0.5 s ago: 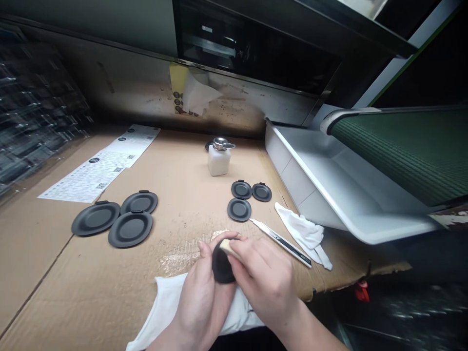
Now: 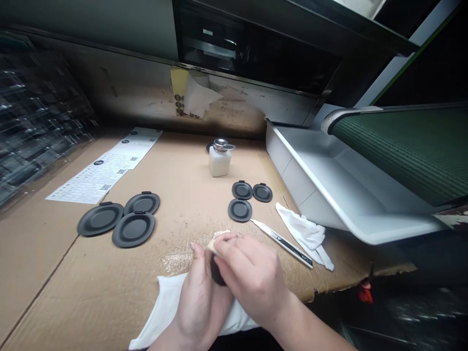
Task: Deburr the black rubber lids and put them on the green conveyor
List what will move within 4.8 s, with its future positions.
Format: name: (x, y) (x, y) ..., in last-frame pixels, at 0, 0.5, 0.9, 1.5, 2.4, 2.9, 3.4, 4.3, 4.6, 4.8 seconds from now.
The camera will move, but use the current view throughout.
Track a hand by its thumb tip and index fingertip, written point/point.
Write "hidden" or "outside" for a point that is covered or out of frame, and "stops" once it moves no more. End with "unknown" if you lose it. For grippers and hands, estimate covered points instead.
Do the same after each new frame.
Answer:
black rubber lid: (218, 269) (224, 259) (230, 258) (232, 256) (225, 259) (224, 258) (227, 259) (227, 252) (228, 257) (227, 245)
beige half-round sponge pad: (214, 246) (235, 257) (278, 240) (245, 255) (270, 264) (270, 264) (270, 264) (209, 266) (209, 272) (209, 249)
utility knife: (284, 244) (284, 244) (284, 244) (284, 244) (271, 232) (278, 238) (279, 241) (288, 247) stops
left hand: (201, 240)/(232, 237) (204, 237)/(231, 231) (203, 237)/(234, 233) (214, 238)/(238, 235) (208, 240)/(225, 228) (201, 239)/(224, 234) (215, 246)/(228, 229) (195, 241)/(232, 234) stops
right hand: (224, 259)/(215, 248) (236, 260)/(230, 249) (270, 247)/(263, 239) (251, 269)/(241, 257) (272, 233)/(270, 229) (278, 240)/(272, 231) (276, 247)/(272, 234) (218, 283)/(203, 266) (218, 288)/(204, 268) (223, 266)/(209, 252)

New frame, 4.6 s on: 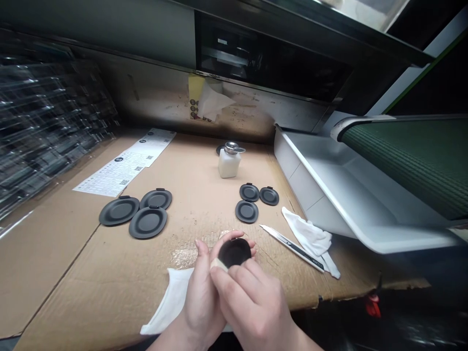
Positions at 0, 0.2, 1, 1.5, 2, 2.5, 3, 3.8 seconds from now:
black rubber lid: (235, 254) (234, 243) (235, 261) (235, 261) (237, 263) (236, 261) (239, 253) (240, 252)
beige half-round sponge pad: (218, 265) (218, 244) (284, 258) (274, 261) stops
white wiping cloth: (311, 238) (311, 238) (311, 238) (311, 238) (311, 238) (311, 238) (311, 238) (299, 224)
left hand: (204, 237)/(239, 234) (203, 238)/(237, 232) (210, 235)/(243, 234) (211, 236)/(242, 235) (212, 236)/(240, 231) (214, 236)/(242, 236) (225, 242)/(241, 235) (224, 238)/(246, 237)
right hand: (225, 282)/(212, 262) (230, 262)/(218, 247) (285, 261)/(279, 247) (283, 254)/(276, 242) (225, 284)/(228, 234) (277, 239)/(268, 238) (257, 264)/(252, 259) (286, 228)/(279, 220)

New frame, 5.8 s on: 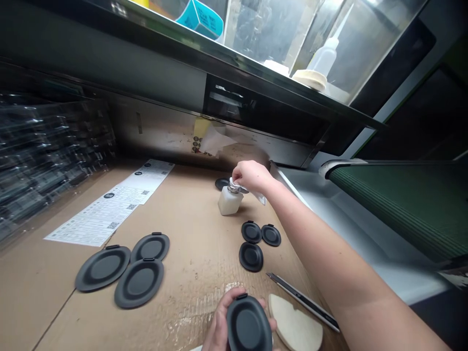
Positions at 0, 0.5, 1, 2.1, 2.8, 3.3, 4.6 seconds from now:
black rubber lid: hidden (249, 325) (260, 334) (257, 329) outside (258, 348) (258, 342)
utility knife: (303, 301) (303, 301) (303, 301) (303, 301) (301, 293) (342, 317) (346, 324)
white wiping cloth: (247, 189) (267, 254) (263, 301) (298, 268) (334, 284) stops
right hand: (232, 183)/(237, 182) (268, 236)/(270, 240) (255, 292)/(263, 302) (297, 265)/(298, 271) (293, 290)/(291, 291) (320, 313)/(306, 302) (332, 337)/(308, 325)

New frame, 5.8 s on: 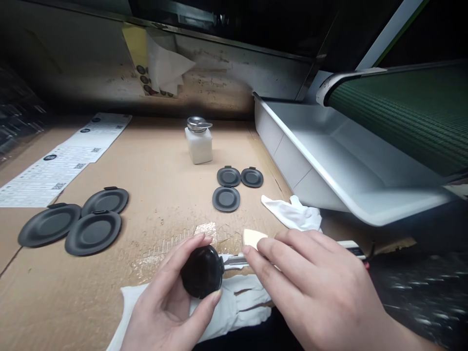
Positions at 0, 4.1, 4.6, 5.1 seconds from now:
black rubber lid: (203, 272) (131, 209) stops
utility knife: (282, 256) (269, 245) stops
white wiping cloth: (294, 214) (294, 214) (261, 208) (180, 242)
left hand: (216, 281)/(199, 241) (217, 245)/(257, 234) (176, 243)/(201, 227) (177, 243)/(195, 244)

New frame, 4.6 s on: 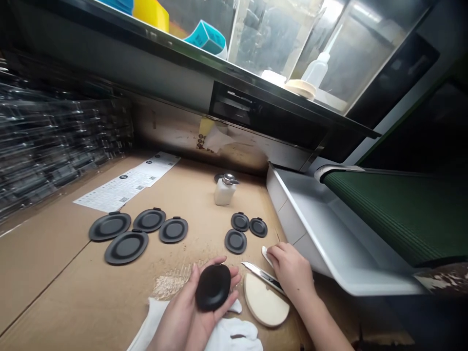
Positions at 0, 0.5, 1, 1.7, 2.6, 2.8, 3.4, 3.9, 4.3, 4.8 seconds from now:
black rubber lid: (213, 288) (214, 292) (220, 290) (215, 290) (210, 279) (209, 278) (210, 277) (211, 278) (211, 278) (211, 283)
utility knife: (268, 279) (268, 279) (268, 279) (268, 279) (223, 273) (218, 274) (216, 274) (215, 275) (216, 276) (261, 268)
white wiping cloth: (268, 255) (214, 266) (225, 267) (268, 243) (289, 261) stops
left hand: (210, 264)/(222, 258) (208, 265)/(220, 269) (212, 262)/(228, 257) (207, 265)/(224, 263) (196, 265)/(210, 254) (196, 266)/(209, 253) (198, 266)/(210, 253) (199, 265)/(211, 254) stops
right hand: (275, 248)/(273, 256) (217, 266)/(217, 272) (234, 266)/(236, 275) (272, 251)/(267, 249) (233, 288)/(228, 273) (226, 293)/(222, 272) (227, 289)/(221, 273) (227, 291)/(222, 275) (228, 292)/(220, 275) (268, 277)/(262, 268)

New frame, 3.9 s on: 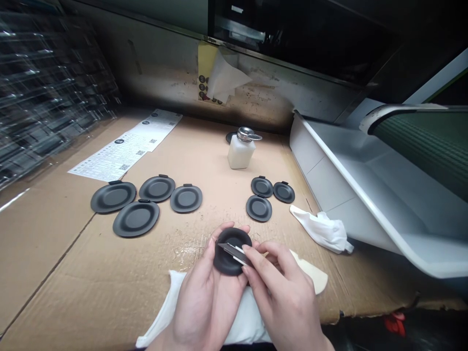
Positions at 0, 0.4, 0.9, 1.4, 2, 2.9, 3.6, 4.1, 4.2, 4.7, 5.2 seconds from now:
black rubber lid: (233, 252) (233, 252) (234, 258) (244, 261) (240, 259) (240, 259) (240, 258) (241, 260) (241, 262) (244, 261) (245, 263)
beige half-round sponge pad: (312, 274) (312, 274) (312, 274) (303, 278) (274, 283) (287, 274) (254, 293) (237, 294) (258, 309) (249, 286) (273, 261)
utility knife: (240, 255) (240, 257) (297, 241) (334, 261) stops
left hand: (216, 237)/(230, 225) (217, 237)/(231, 225) (217, 236)/(233, 228) (224, 242)/(241, 225) (223, 238)/(246, 233) (226, 237)/(244, 232) (225, 237)/(246, 232) (215, 236)/(247, 234) (217, 235)/(247, 231) (222, 236)/(252, 236) (223, 235)/(251, 234)
right hand: (254, 266)/(245, 248) (255, 267)/(244, 249) (301, 248)/(292, 237) (294, 286)/(281, 254) (263, 279)/(249, 273) (285, 263)/(272, 252) (260, 291)/(246, 282) (246, 289)/(231, 277) (262, 290)/(246, 284) (257, 285)/(243, 269) (266, 262)/(254, 246)

